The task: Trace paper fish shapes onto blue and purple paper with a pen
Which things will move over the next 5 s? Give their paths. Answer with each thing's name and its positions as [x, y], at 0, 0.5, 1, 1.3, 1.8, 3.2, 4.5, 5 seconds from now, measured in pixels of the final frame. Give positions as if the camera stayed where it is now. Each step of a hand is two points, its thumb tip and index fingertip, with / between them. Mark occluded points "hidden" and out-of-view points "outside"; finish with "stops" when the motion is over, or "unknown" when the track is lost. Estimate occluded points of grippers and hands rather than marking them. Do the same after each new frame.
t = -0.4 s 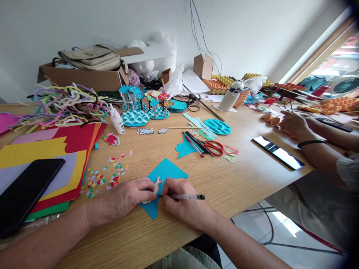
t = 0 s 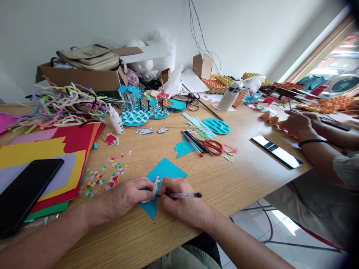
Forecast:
clear pen with black ends: [181, 195] [182, 192] [181, 194] [180, 191] [179, 183] [181, 181] [179, 179] [180, 185]
right hand: [166, 196]/[164, 199] [167, 195]/[165, 197] [164, 197]/[164, 200] [166, 194]/[164, 197] [165, 187]/[166, 189] [167, 190]/[165, 190] [166, 186]/[164, 187] [165, 192]/[163, 194]

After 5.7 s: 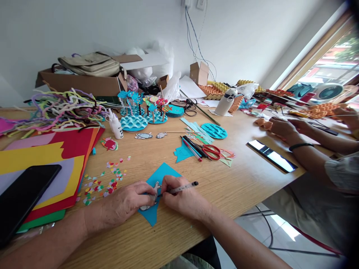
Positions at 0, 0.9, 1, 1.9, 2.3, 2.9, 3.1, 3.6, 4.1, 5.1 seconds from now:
clear pen with black ends: [179, 189] [177, 180] [177, 180] [180, 179] [181, 179] [180, 181] [177, 181] [183, 181] [181, 180] [177, 181]
left hand: [147, 204]/[158, 210] [145, 199]/[160, 203] [145, 200]/[160, 203] [143, 199]/[158, 203] [143, 201]/[156, 204] [146, 200]/[157, 204] [144, 200]/[159, 203] [143, 199]/[157, 204] [142, 199]/[157, 204] [143, 199]/[160, 202]
right hand: [165, 196]/[163, 197] [166, 188]/[164, 189] [166, 188]/[164, 188] [170, 186]/[169, 187] [170, 184]/[169, 185] [169, 184]/[168, 186] [165, 185]/[165, 186] [172, 185]/[171, 185] [170, 185]/[169, 186] [166, 184]/[165, 185]

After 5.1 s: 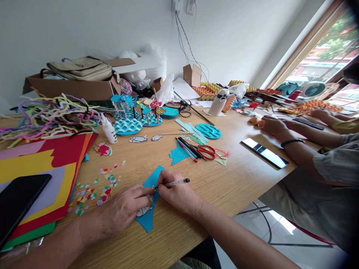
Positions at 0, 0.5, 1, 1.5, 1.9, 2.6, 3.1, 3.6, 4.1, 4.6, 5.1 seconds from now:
clear pen with black ends: [173, 184] [173, 182] [169, 182] [172, 180] [170, 182] [172, 182] [170, 182] [168, 187] [171, 191] [169, 201] [172, 180]
left hand: [139, 204]/[156, 206] [139, 205]/[156, 207] [140, 205]/[157, 207] [141, 205]/[156, 208] [142, 204]/[157, 207] [137, 206]/[156, 208] [138, 207]/[155, 208] [136, 206]/[156, 207] [140, 208]/[155, 205] [141, 214]/[154, 204] [138, 224]/[153, 204]
right hand: [162, 188]/[161, 189] [161, 186]/[160, 187] [158, 187]/[156, 189] [160, 185]/[159, 185] [160, 186]/[157, 187] [160, 187]/[158, 187] [160, 186]/[157, 187] [157, 192]/[155, 194] [156, 188]/[152, 187] [155, 193]/[152, 193] [158, 188]/[156, 189]

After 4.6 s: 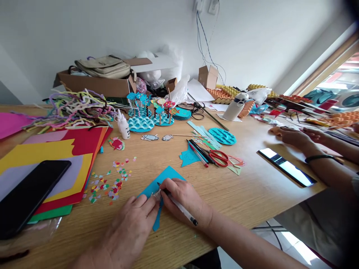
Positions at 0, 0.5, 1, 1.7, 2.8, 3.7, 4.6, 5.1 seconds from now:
clear pen with black ends: [177, 203] [182, 182] [179, 181] [179, 180] [177, 181] [174, 188] [173, 188] [171, 188]
left hand: [148, 211]/[161, 204] [145, 220]/[160, 203] stops

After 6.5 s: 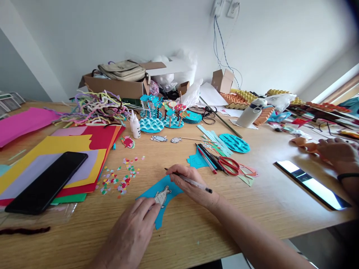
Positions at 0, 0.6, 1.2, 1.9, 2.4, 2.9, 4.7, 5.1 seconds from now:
clear pen with black ends: [188, 180] [181, 191] [181, 192] [206, 166] [212, 164] [210, 165] [185, 183] [194, 179]
large blue paper piece: [166, 190] [166, 193] [166, 194] [167, 191] [167, 191] [167, 191] [168, 186] [183, 184]
large white paper fish: [161, 197] [162, 197] [161, 192] [164, 149] [166, 149] stops
left hand: [145, 218]/[161, 206] [148, 204]/[156, 201] [148, 194]/[161, 188] [159, 152]/[166, 143] [161, 152]/[167, 144] [160, 149]/[164, 144] unknown
right hand: [171, 177]/[168, 179] [173, 193]/[164, 183] [175, 193]/[166, 185] [192, 161]/[192, 155] [196, 159]/[196, 153] [195, 161]/[194, 154] [173, 170]/[176, 172] [180, 166]/[179, 170]

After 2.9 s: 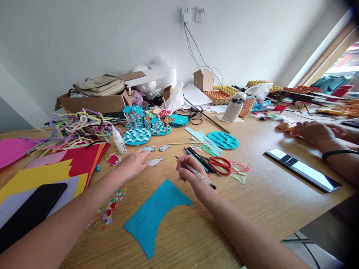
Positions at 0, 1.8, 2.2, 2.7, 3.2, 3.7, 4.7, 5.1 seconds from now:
clear pen with black ends: [196, 173] [174, 197] [183, 191] [182, 188] [176, 184] stops
large blue paper piece: [155, 211] [156, 205] [171, 199] [162, 196] stops
slim white paper fish: [148, 149] [148, 149] [148, 149] hidden hidden hidden [162, 145] [162, 144]
right hand: [181, 171]/[179, 163] [159, 185]/[163, 187] [167, 179]/[167, 183] [169, 183]/[168, 187] [169, 187]/[170, 190] stops

